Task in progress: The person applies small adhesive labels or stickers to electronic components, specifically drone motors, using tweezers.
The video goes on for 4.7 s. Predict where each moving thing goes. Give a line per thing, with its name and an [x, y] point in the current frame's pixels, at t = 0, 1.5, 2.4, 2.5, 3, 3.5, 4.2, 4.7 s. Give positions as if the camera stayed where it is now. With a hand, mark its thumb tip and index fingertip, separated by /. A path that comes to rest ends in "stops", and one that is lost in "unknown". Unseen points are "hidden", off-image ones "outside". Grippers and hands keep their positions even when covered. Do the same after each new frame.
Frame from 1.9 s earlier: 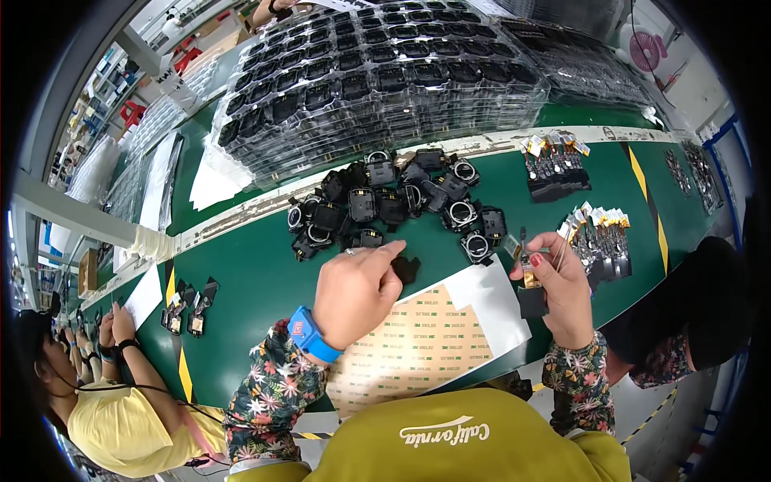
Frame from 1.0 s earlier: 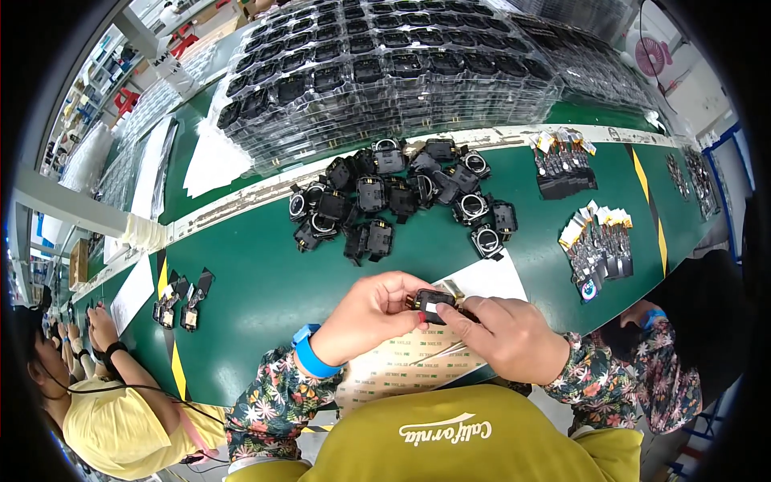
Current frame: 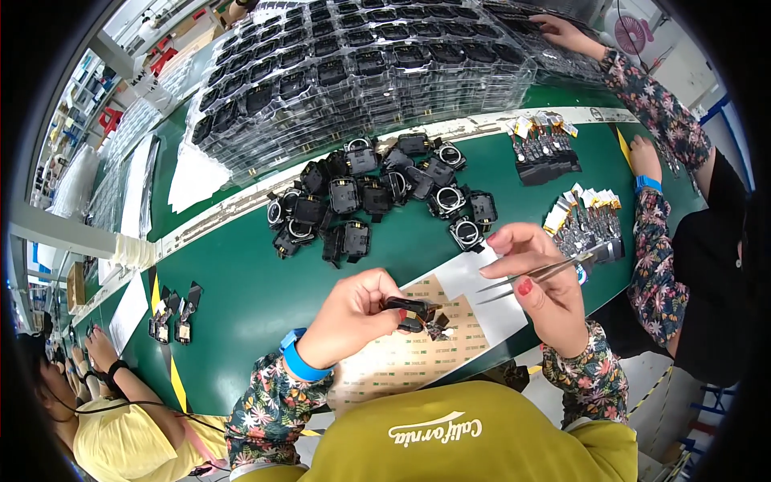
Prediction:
metal tweezers: [542, 272] [544, 280] [522, 270] [528, 265] [523, 278] [522, 261] [513, 309] [470, 387]
black plastic housing: [410, 308] [428, 320] [469, 344] [468, 344] [469, 346] [459, 332] [436, 293] [433, 297]
flex cable with black tab: [438, 325] [458, 339] [477, 358] [477, 358] [481, 357] [484, 349] [455, 300] [447, 310]
small tan adhesive sticker: hidden hidden hidden hidden [463, 298] [462, 291] [436, 308] [439, 308]
left hand: [403, 314]/[401, 306] [418, 332]/[420, 321] [444, 348]/[456, 337] [444, 346]/[455, 334] [449, 347]/[462, 336] [440, 329]/[449, 322] [430, 306]/[430, 294] [429, 306]/[428, 297]
right hand: [507, 293]/[491, 270] [508, 301]/[495, 279] [502, 277]/[491, 274] [513, 267]/[498, 264] [499, 282]/[491, 272] [521, 252]/[503, 245] [479, 307]/[474, 291] [457, 334]/[444, 329]

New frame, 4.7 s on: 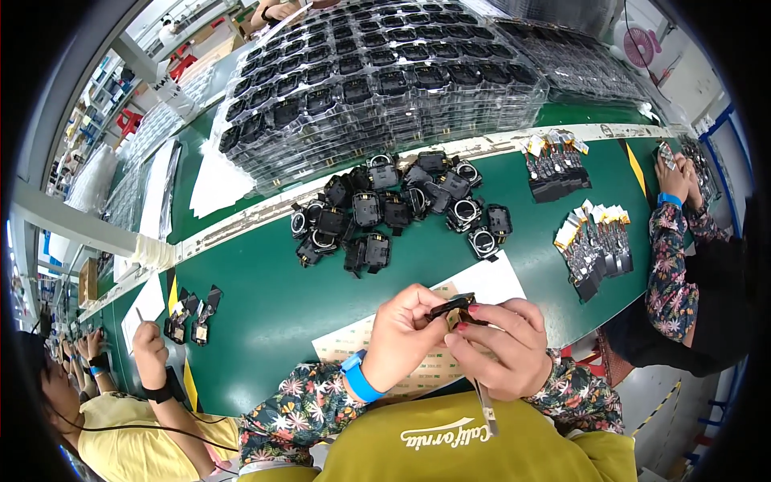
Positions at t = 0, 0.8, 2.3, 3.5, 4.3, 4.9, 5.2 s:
metal tweezers: [481, 393] [460, 270] [420, 364] [556, 253] [435, 358] [477, 332] [530, 307]
sheet of 3M adhesive stickers: [428, 352] [428, 352] [420, 342] [415, 338] stops
black plastic housing: [449, 306] [442, 300] [171, 328] stops
black plastic housing: [377, 251] [377, 251] [381, 248] [428, 325] [431, 310] [421, 318] [433, 346]
flex cable with black tab: [461, 318] [472, 306] [175, 315] stops
flex cable with black tab: hidden hidden hidden [519, 274] [458, 313] [450, 335] [455, 372]
left hand: [443, 317]/[443, 308] [440, 310]/[439, 299] [365, 267]/[373, 246] [416, 326]/[427, 306] [416, 320]/[429, 302] [417, 321]/[421, 307] [426, 352]/[436, 340]
right hand: [469, 343]/[458, 337] [460, 299]/[465, 281] [442, 342]/[428, 324] [530, 264]/[531, 261] [470, 339]/[444, 312] [478, 340]/[463, 313] [505, 319]/[495, 317]

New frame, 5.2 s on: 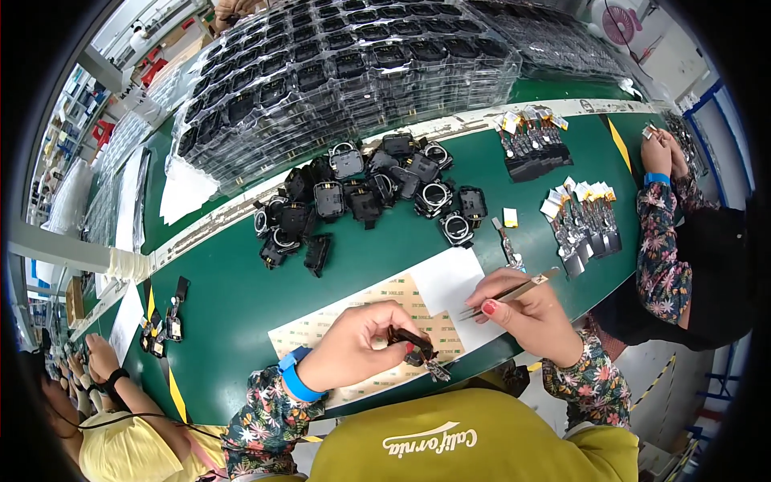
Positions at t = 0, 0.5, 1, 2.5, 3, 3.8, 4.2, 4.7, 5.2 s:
metal tweezers: [512, 294] [497, 298] [501, 272] [422, 294] [415, 295] [514, 264] [498, 241] [553, 213] [494, 270]
black plastic housing: [411, 341] [432, 358] [422, 335] [403, 309] [380, 301] hidden hidden hidden hidden
black plastic housing with silver ring: [457, 229] [457, 229] [457, 229] [457, 229] [457, 229] [457, 229] [446, 230] [431, 232] [383, 291]
flex cable with black tab: [436, 368] [447, 367] [448, 358] [441, 312] [417, 311] hidden hidden hidden hidden
flex cable with black tab: [508, 247] [508, 247] [508, 247] [508, 247] [508, 247] [508, 247] [510, 237] [523, 244] [442, 295]
small tan adhesive sticker: hidden [440, 319] [437, 306] [408, 315] [387, 310] hidden hidden hidden hidden
left hand: [404, 348]/[413, 334] [424, 363]/[439, 351] [418, 340]/[424, 327] [404, 311]/[399, 300] [370, 307]/[368, 292] [293, 272]/[309, 252] [446, 252]/[461, 233] [410, 249]/[437, 223] [379, 303]/[395, 265]
right hand: [486, 308]/[475, 306] [482, 301]/[469, 300] [497, 266]/[474, 265] [428, 308]/[432, 290] [420, 309]/[421, 289] [517, 267]/[531, 254] [515, 259]/[523, 249] [525, 246]/[524, 239] [454, 295]/[439, 258]

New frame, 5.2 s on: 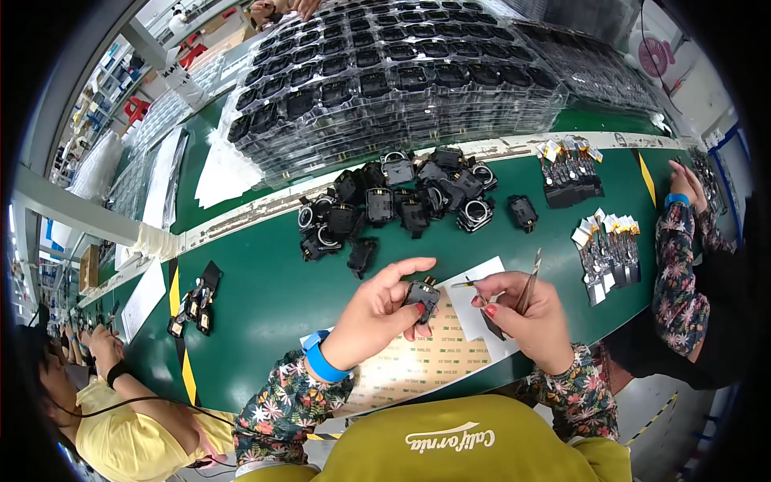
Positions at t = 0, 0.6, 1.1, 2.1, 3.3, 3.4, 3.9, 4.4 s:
metal tweezers: [528, 289] [455, 355] [439, 361] [546, 325] [551, 320] [551, 316] [540, 306] [542, 286]
black plastic housing with silver ring: [422, 299] [434, 300] [438, 309] [448, 311] [446, 313] [446, 312] [479, 353] [454, 306]
flex cable with black tab: [485, 307] [458, 306] [463, 318] [486, 311] [486, 313] [487, 314] [504, 364] [491, 315]
left hand: [416, 310]/[435, 276] [422, 317]/[434, 291] [419, 326]/[439, 306] [439, 315]/[438, 306] [444, 321]/[440, 312] [442, 320]/[440, 310] [464, 353]/[476, 345] [454, 317]/[453, 310]
right hand: [488, 309]/[479, 273] [478, 337]/[445, 312] [480, 345]/[447, 315] [531, 327]/[516, 330] [544, 313]/[530, 309] [544, 311]/[528, 309] [523, 303]/[511, 298] [547, 272]/[524, 265]

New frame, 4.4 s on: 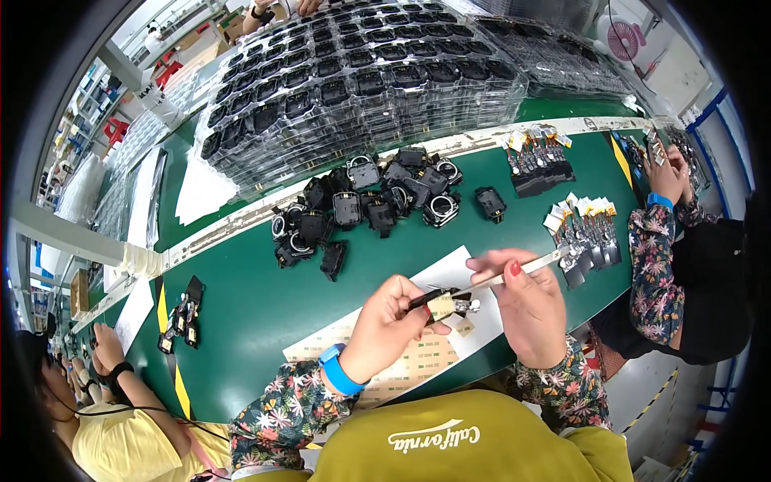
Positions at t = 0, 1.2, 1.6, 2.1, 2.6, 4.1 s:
metal tweezers: [512, 272] [495, 390] [444, 290] [494, 283] [548, 252] [468, 195]
black plastic housing with silver ring: [428, 300] [430, 299] [431, 305] [290, 293] [173, 310] hidden
black plastic housing: [490, 202] [490, 202] [490, 202] [490, 202] [490, 202] [374, 316]
flex cable with black tab: [464, 306] [456, 303] [461, 312] [325, 285] [191, 300] hidden
small tan adhesive sticker: [441, 307] [432, 309] [434, 322] [292, 302] hidden hidden
left hand: [428, 311]/[427, 304] [427, 308]/[426, 298] [430, 315]/[428, 304] [297, 300]/[294, 282] [192, 303]/[190, 285] [380, 320]/[387, 311]
right hand: [515, 258]/[492, 253] [456, 347]/[455, 337] [447, 306]/[457, 290] [466, 299]/[472, 282] [555, 252]/[558, 240] [437, 218]/[431, 214]

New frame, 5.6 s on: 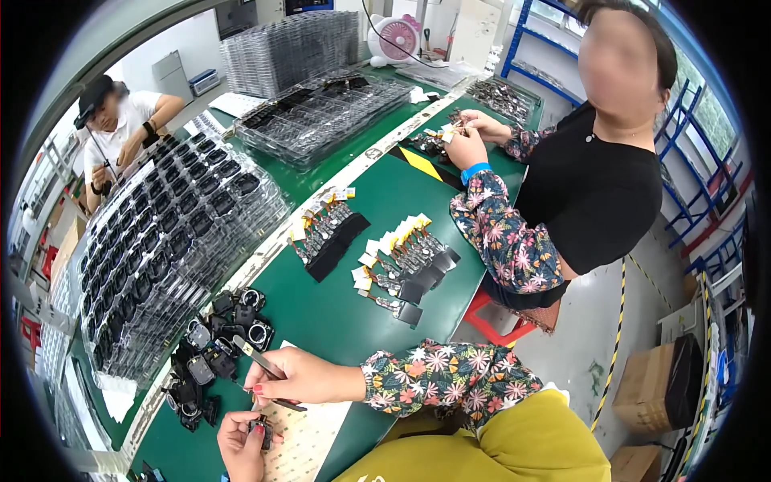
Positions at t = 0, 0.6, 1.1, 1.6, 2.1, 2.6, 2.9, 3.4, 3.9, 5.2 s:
metal tweezers: [263, 364] [265, 369] [296, 436] [304, 447] [302, 447] [302, 449] [343, 356] [350, 357] [324, 379] [340, 441]
black plastic housing: [260, 431] [269, 439] [268, 422] [273, 419] [274, 416] [273, 421] [276, 435] [296, 428] [282, 413] [282, 417]
flex cable with black tab: [259, 404] [260, 413] [271, 411] [292, 412] [293, 408] [297, 414] [308, 430] [334, 428] [314, 407] [307, 410]
small tan adhesive sticker: [313, 417] [313, 417] [313, 417] [313, 417] [313, 417] [313, 417] [313, 417] [322, 398] [288, 425] [286, 426]
left hand: [258, 428]/[253, 415] [264, 436]/[252, 407] [267, 420]/[264, 402] [270, 427]/[269, 402] [277, 427]/[275, 409] [277, 424]/[274, 417] [279, 433]/[271, 430] [302, 433]/[296, 426] [286, 423]/[279, 415] [287, 427]/[278, 420]
right hand: [258, 391]/[256, 391] [260, 399]/[256, 399] [298, 413]/[264, 414] [318, 422]/[278, 419] [320, 422]/[280, 415] [314, 427]/[280, 422] [326, 383]/[314, 375] [340, 361]/[335, 364] [320, 371]/[306, 368] [313, 433]/[294, 430]

